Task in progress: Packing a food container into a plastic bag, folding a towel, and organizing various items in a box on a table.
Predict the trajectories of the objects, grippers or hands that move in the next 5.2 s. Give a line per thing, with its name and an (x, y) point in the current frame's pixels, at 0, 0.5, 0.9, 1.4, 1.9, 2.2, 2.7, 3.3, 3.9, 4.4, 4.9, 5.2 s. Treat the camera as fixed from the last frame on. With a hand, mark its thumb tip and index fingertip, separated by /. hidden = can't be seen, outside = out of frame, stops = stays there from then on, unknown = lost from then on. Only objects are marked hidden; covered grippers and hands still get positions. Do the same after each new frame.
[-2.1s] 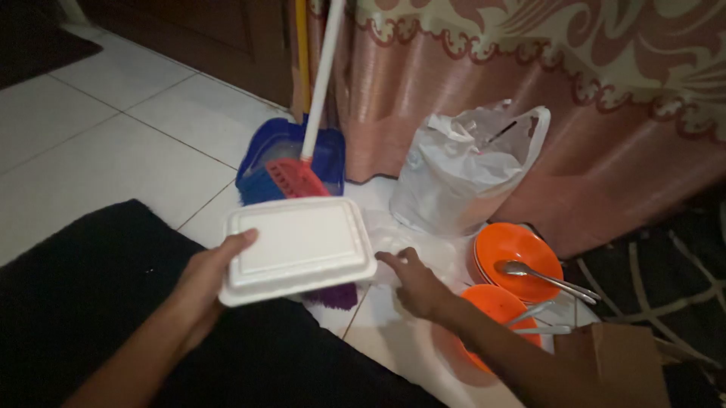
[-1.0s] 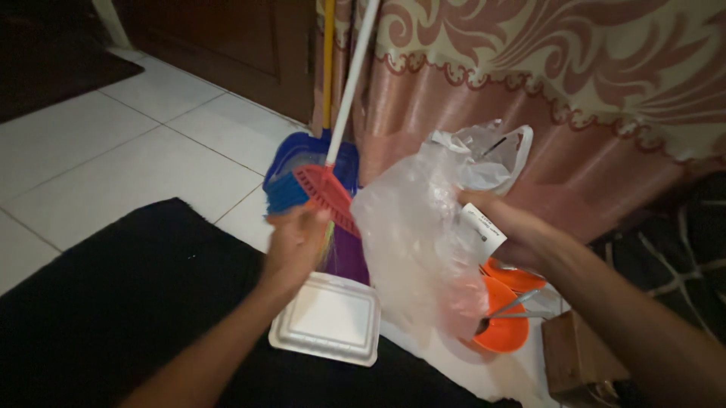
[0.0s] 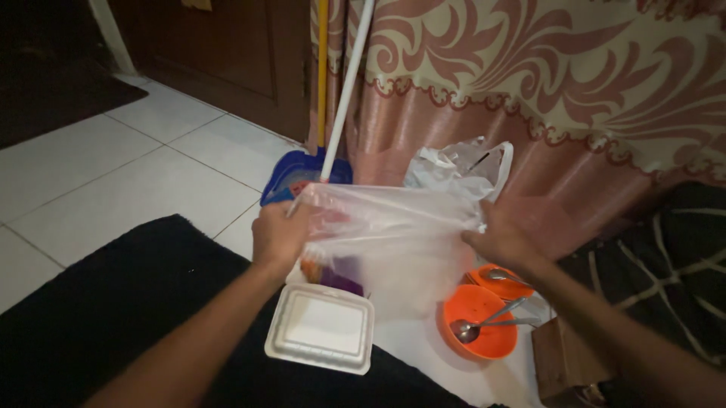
white foam food container: (321, 328) (321, 328) (321, 328) (321, 328) (321, 328) (321, 328) (309, 325) (327, 314) (330, 299) (323, 245) (302, 232) (306, 238)
clear plastic bag: (391, 240) (383, 254) (341, 251) (337, 211) (259, 229) (247, 244) (257, 252) (262, 251) (286, 246) (302, 228) (300, 233) (306, 235)
left hand: (312, 199)/(308, 220) (287, 213)/(288, 195) (229, 222)/(244, 208) (281, 229)/(282, 204) (196, 246)/(185, 215) (208, 242)/(201, 210) (222, 256)/(217, 220) (215, 252)/(224, 208) (263, 267)/(286, 256) (316, 283)/(324, 242) (328, 281)/(349, 265) (268, 217)/(272, 239)
right hand: (462, 236)/(472, 205) (457, 244)/(462, 241) (431, 255)/(435, 253) (389, 223)/(386, 207) (359, 241)/(381, 204) (342, 296)/(374, 291) (331, 323)/(344, 336) (353, 306)/(347, 313) (359, 281)/(346, 294) (360, 253)/(339, 265) (353, 245)/(327, 257) (358, 242)/(332, 243)

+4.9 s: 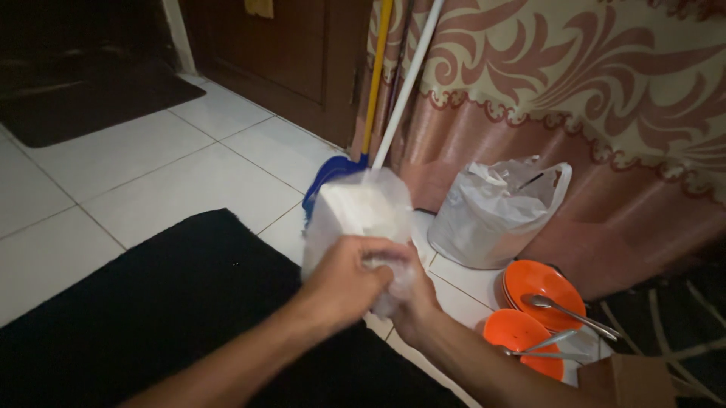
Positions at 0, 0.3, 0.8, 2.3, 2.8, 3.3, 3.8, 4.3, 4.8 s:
white foam food container: (361, 227) (366, 232) (354, 240) (355, 256) (358, 324) (337, 303) (333, 308) (346, 320) (342, 336)
clear plastic bag: (361, 227) (368, 229) (342, 229) (351, 251) (360, 325) (358, 321) (353, 307) (358, 321) (352, 336)
left hand: (390, 274)/(410, 261) (337, 208)/(335, 230) (322, 220)/(331, 216) (305, 246)/(326, 258) (322, 282)/(321, 310) (263, 277)/(261, 276) (251, 298)/(246, 286) (268, 287)/(269, 300) (265, 323)/(261, 325)
right hand: (405, 243)/(377, 254) (414, 240)/(385, 240) (392, 255)/(368, 251) (408, 268)/(424, 284) (408, 324)/(404, 328) (456, 315)/(457, 311) (461, 313)/(454, 305) (465, 325)/(461, 329) (440, 354)/(442, 350)

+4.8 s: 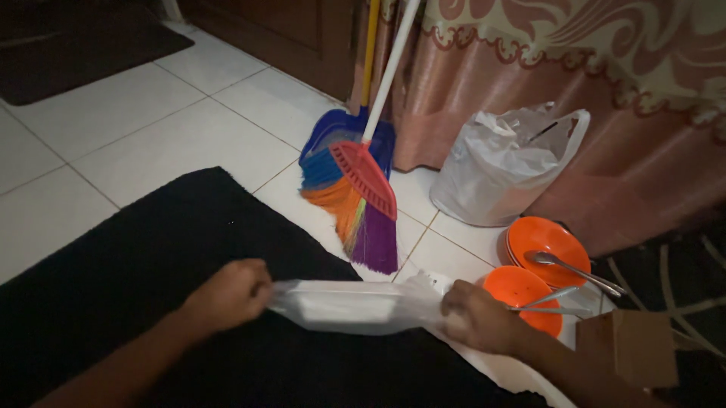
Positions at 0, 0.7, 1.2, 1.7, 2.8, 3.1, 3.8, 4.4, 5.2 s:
white foam food container: (346, 306) (354, 305) (352, 291) (361, 294) (362, 288) (364, 286) (377, 274) (370, 285) (385, 279)
clear plastic bag: (356, 306) (359, 304) (361, 292) (366, 295) (364, 289) (368, 287) (379, 276) (370, 286) (386, 283)
left hand: (265, 296)/(262, 298) (284, 284)/(272, 295) (285, 263)/(279, 262) (295, 276)/(306, 271) (301, 271)/(301, 277) (306, 264)/(312, 272) (311, 265)/(319, 267) (299, 277)/(305, 284) (320, 250)/(331, 253)
right hand: (447, 322)/(449, 319) (435, 306)/(447, 316) (438, 284)/(444, 296) (445, 302)/(437, 294) (427, 296)/(416, 284) (430, 291)/(423, 293) (437, 289)/(444, 300) (430, 296)/(438, 303) (441, 296)/(436, 301)

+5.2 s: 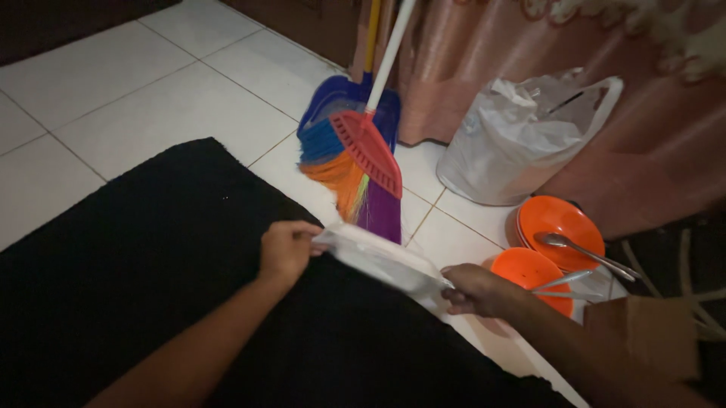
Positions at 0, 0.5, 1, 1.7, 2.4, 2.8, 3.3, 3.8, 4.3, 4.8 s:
white foam food container: (382, 260) (388, 293) (381, 287) (373, 269) (376, 257) (375, 254) (375, 258) (371, 263) (374, 260) (380, 256)
clear plastic bag: (383, 264) (392, 294) (384, 286) (376, 269) (378, 259) (377, 255) (377, 259) (373, 264) (377, 261) (380, 259)
left hand: (309, 231)/(321, 233) (323, 284)/(314, 279) (315, 284)/(314, 283) (316, 278)/(309, 280) (326, 261)/(318, 252) (320, 261)/(331, 236) (321, 295)/(328, 258) (305, 281)/(323, 274) (307, 277)/(319, 265) (326, 266)/(325, 238)
right hand: (443, 276)/(437, 281) (453, 290)/(453, 307) (451, 279)/(433, 290) (441, 280)/(433, 272) (439, 279)/(432, 270) (442, 275)/(430, 250) (430, 281)/(435, 269) (428, 275)/(429, 263) (430, 280)/(435, 272) (434, 282)/(437, 268)

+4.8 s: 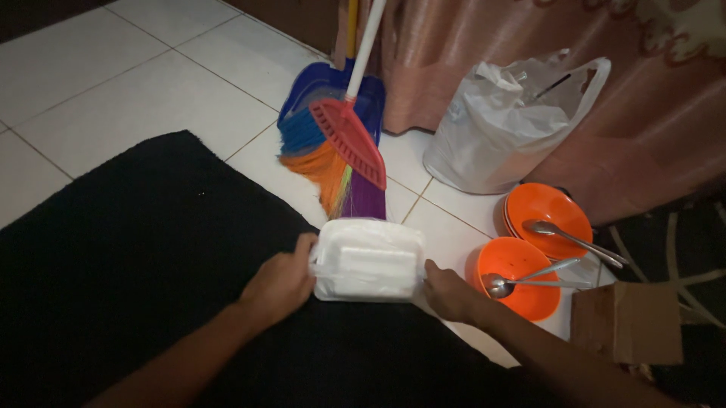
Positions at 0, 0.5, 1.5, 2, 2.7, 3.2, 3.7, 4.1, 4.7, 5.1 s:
white foam food container: (369, 261) (368, 262) (375, 258) (372, 266) (370, 255) (362, 252) (360, 246) (372, 245) (387, 236) (351, 216)
clear plastic bag: (369, 263) (368, 263) (375, 260) (372, 267) (371, 257) (362, 253) (360, 247) (374, 247) (387, 236) (352, 217)
left hand: (311, 274)/(310, 245) (312, 258)/(306, 261) (324, 240)/(327, 231) (335, 287)/(320, 262) (317, 259)/(312, 263) (304, 250)/(303, 252) (293, 229)/(292, 234) (308, 225)/(305, 231) (324, 192)/(320, 184) (280, 191)/(275, 187)
right hand: (424, 284)/(427, 270) (425, 291)/(429, 277) (428, 294)/(433, 281) (431, 294)/(434, 278) (425, 279)/(428, 262) (408, 306)/(427, 253) (420, 243)/(435, 268) (439, 214)/(444, 268) (428, 290)/(445, 287) (411, 252)/(424, 267)

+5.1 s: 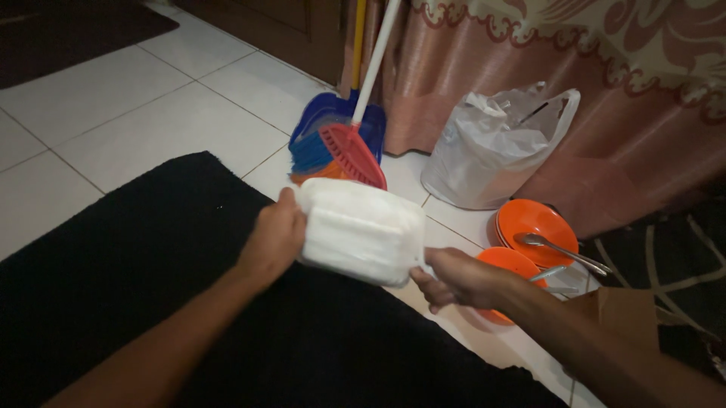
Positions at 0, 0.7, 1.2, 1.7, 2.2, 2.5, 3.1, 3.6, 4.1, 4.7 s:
white foam food container: (361, 231) (357, 235) (378, 240) (364, 229) (336, 251) (333, 256) (378, 239) (388, 244) (349, 247) (372, 232)
clear plastic bag: (362, 232) (360, 236) (375, 241) (365, 231) (339, 249) (338, 252) (378, 239) (388, 244) (354, 243) (372, 232)
left hand: (299, 209)/(293, 205) (298, 231)/(291, 241) (316, 210)/(301, 213) (288, 190)/(286, 194) (273, 226)/(263, 232) (288, 257)/(276, 269) (312, 212)/(304, 219) (316, 202)/(310, 210) (289, 240)/(283, 258) (304, 189)/(301, 207)
right hand: (414, 265)/(427, 278) (397, 255)/(402, 211) (427, 207)/(409, 246) (407, 257)/(428, 284) (387, 266)/(421, 282) (394, 258)/(392, 220) (436, 208)/(458, 250) (437, 270)/(448, 273) (420, 235)/(430, 204) (444, 201)/(443, 243)

